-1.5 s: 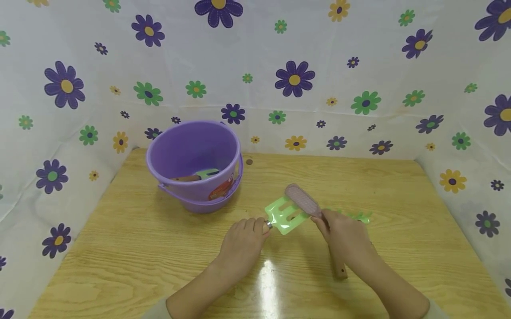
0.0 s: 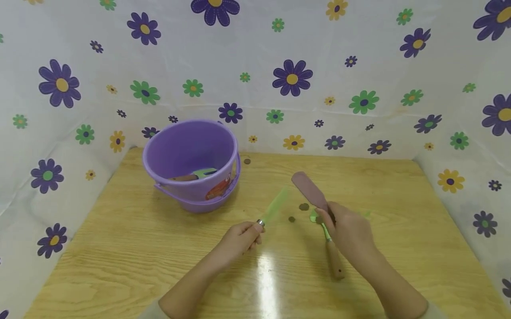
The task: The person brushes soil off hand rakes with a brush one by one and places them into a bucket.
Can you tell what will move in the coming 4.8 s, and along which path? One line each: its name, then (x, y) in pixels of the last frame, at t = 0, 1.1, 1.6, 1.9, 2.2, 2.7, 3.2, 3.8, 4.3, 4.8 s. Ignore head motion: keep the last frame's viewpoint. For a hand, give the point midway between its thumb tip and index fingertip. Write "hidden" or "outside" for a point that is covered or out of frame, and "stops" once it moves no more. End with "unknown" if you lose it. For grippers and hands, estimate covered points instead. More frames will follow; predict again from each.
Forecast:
mauve brush: (317, 199) (284, 212) (278, 216) (283, 216) (286, 212) (292, 208) (300, 202) (308, 197) (307, 195) (297, 206)
right hand: (310, 210) (283, 220) (278, 224) (282, 225) (286, 221) (289, 213) (296, 212) (303, 208) (303, 206) (293, 214)

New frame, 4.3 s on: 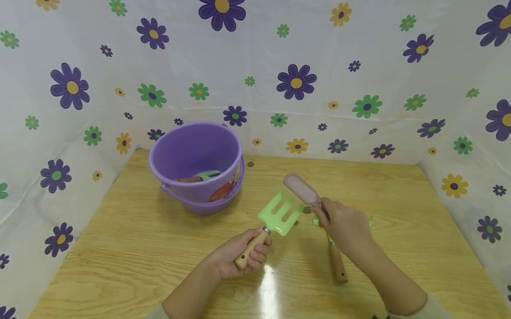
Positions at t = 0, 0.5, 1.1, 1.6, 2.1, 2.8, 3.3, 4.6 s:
mauve brush: (311, 198) (301, 208) (284, 223) (286, 223) (292, 218) (299, 213) (305, 206) (311, 198)
right hand: (307, 208) (297, 216) (286, 231) (284, 229) (292, 229) (296, 222) (303, 216) (309, 210)

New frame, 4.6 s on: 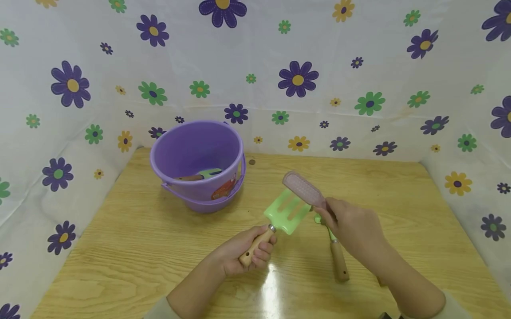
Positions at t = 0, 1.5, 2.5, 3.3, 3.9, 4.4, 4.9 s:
mauve brush: (313, 197) (294, 220) (303, 209) (311, 204) (316, 199) (299, 211) (289, 224)
right hand: (311, 209) (292, 225) (301, 216) (306, 211) (312, 208) (299, 218) (291, 233)

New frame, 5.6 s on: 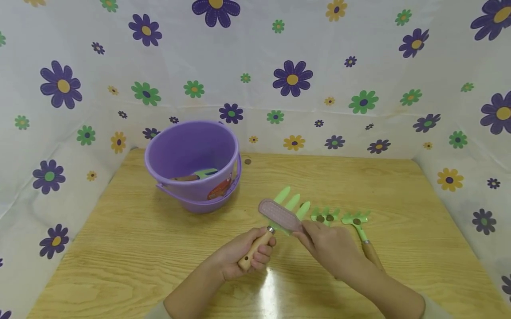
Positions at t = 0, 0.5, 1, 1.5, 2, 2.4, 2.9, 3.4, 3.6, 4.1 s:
mauve brush: (289, 222) (296, 216) (299, 211) (307, 202) (318, 199) (325, 198) (333, 198) (333, 200) (334, 203) (337, 204)
green three-pronged hand fork with wooden handle: (271, 229) (271, 233) (265, 236) (261, 240) (245, 219) (237, 197) (208, 155) (197, 144) (187, 149) (197, 170)
left hand: (261, 231) (261, 234) (256, 237) (252, 241) (237, 226) (222, 204) (194, 165) (188, 154) (182, 156) (189, 174)
right hand: (291, 229) (295, 221) (297, 216) (305, 209) (314, 207) (320, 208) (329, 209) (329, 212) stops

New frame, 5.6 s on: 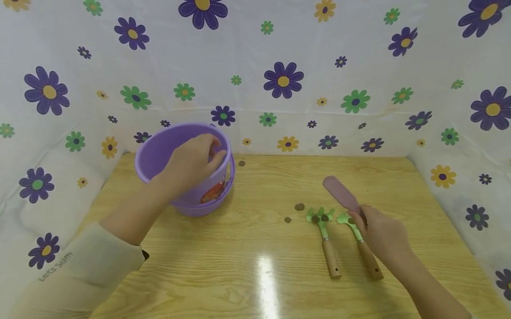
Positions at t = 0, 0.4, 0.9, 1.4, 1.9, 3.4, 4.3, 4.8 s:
mauve brush: (348, 200) (355, 202) (364, 205) (367, 205) (366, 205) (366, 209) (355, 209) (330, 210)
green hand rake with wooden handle: (326, 240) (326, 240) (326, 240) (326, 240) (326, 240) (317, 232) (309, 224) (297, 219)
left hand: (215, 150) (237, 168) (260, 193) (288, 218) (307, 236) (302, 242) (291, 229) (283, 225)
right hand: (342, 214) (350, 218) (357, 219) (359, 217) (357, 217) (357, 221) (347, 218) (324, 220)

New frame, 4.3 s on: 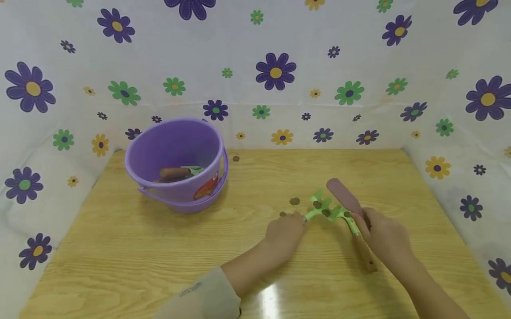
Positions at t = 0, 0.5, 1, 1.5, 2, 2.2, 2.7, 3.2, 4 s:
mauve brush: (350, 203) (325, 205) (306, 209) (302, 210) (302, 208) (302, 209) (300, 215) (311, 211) (295, 203)
green hand rake with wooden handle: (304, 220) (292, 215) (283, 213) (280, 215) (278, 213) (273, 212) (265, 211) (254, 203) (258, 206)
left hand: (287, 224) (279, 221) (271, 220) (266, 222) (261, 221) (259, 219) (248, 213) (241, 207) (247, 213)
right hand: (342, 212) (319, 215) (302, 220) (301, 224) (304, 220) (305, 222) (303, 223) (311, 222) (289, 213)

